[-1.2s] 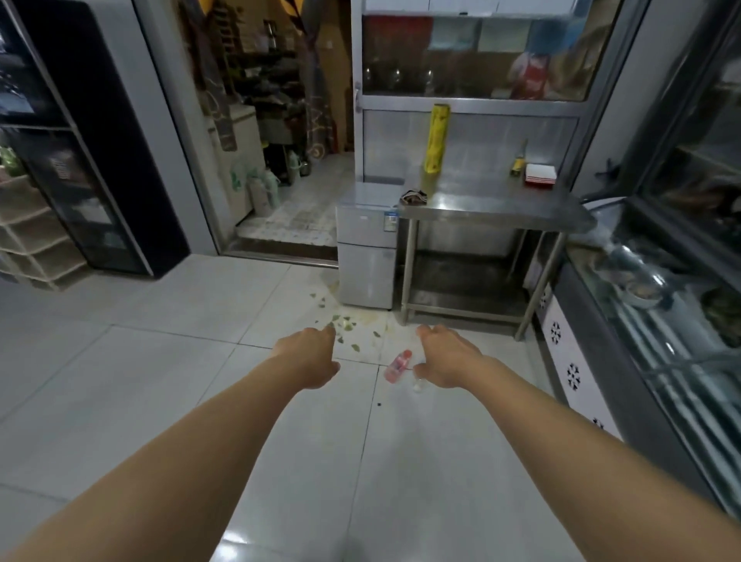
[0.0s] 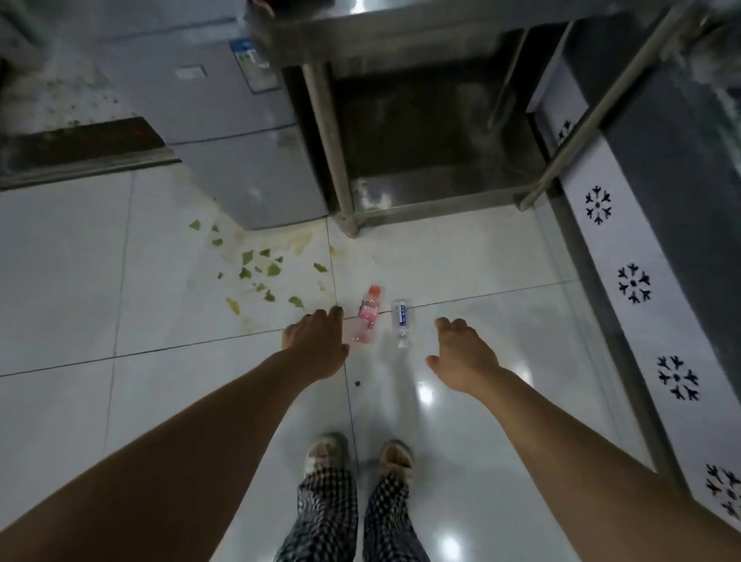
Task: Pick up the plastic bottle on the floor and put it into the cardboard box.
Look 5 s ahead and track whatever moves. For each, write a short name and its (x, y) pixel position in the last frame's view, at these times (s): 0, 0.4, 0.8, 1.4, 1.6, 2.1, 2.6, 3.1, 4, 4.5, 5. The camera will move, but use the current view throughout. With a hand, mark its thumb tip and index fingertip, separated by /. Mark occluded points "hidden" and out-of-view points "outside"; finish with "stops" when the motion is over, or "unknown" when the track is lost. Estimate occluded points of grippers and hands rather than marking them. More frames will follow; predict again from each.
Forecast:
pink plastic bottle with red cap: (368, 313) (368, 313) (368, 313) (371, 310) (369, 310) (383, 272) (445, 149) (716, 29) hidden hidden hidden
clear plastic bottle with blue label: (402, 321) (402, 321) (402, 321) (403, 316) (405, 322) (429, 299) (546, 199) outside hidden hidden hidden
left hand: (349, 338)/(339, 308) (357, 328)/(351, 310) (367, 334)/(359, 318) (375, 328)/(361, 312) (373, 327)/(359, 310) (387, 294)/(369, 270) (445, 195)/(411, 132) (663, 160)/outside unknown
right hand: (429, 352)/(440, 322) (405, 344)/(415, 328) (396, 336)/(408, 317) (394, 329)/(411, 315) (398, 332)/(414, 319) (425, 310)/(444, 291) (551, 225)/(601, 178) outside unknown

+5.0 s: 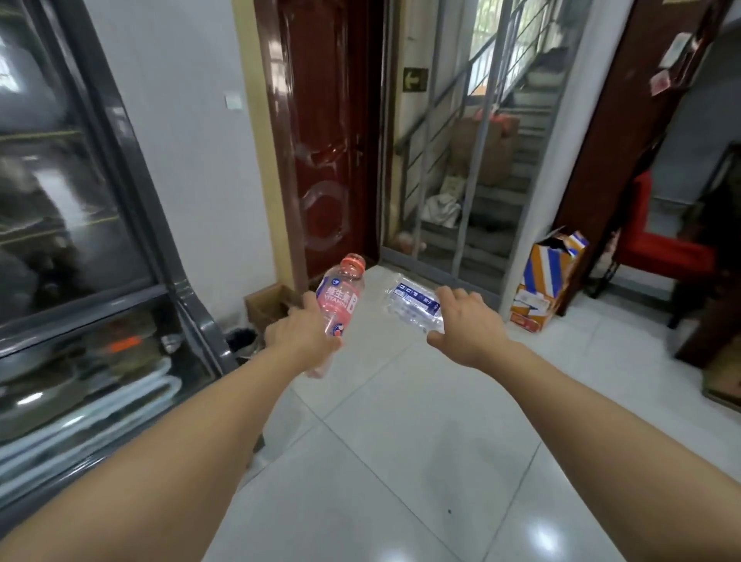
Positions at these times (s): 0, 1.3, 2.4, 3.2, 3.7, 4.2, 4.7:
pink plastic bottle with red cap: (335, 305) (356, 181) (297, 185) (290, 216) (297, 252) (297, 292) (295, 323)
clear plastic bottle with blue label: (420, 307) (392, 176) (315, 172) (280, 202) (285, 238) (283, 281) (289, 313)
left hand: (341, 335)/(311, 302) (361, 190)/(346, 179) (306, 189)/(291, 188) (298, 215)/(290, 220) (304, 248)/(299, 257) (299, 285)/(300, 296) (298, 317)/(299, 327)
right hand: (427, 327)/(438, 296) (397, 182)/(398, 170) (321, 174)/(314, 168) (285, 201)/(274, 199) (292, 235)/(279, 237) (289, 277)/(278, 280) (293, 309)/(283, 313)

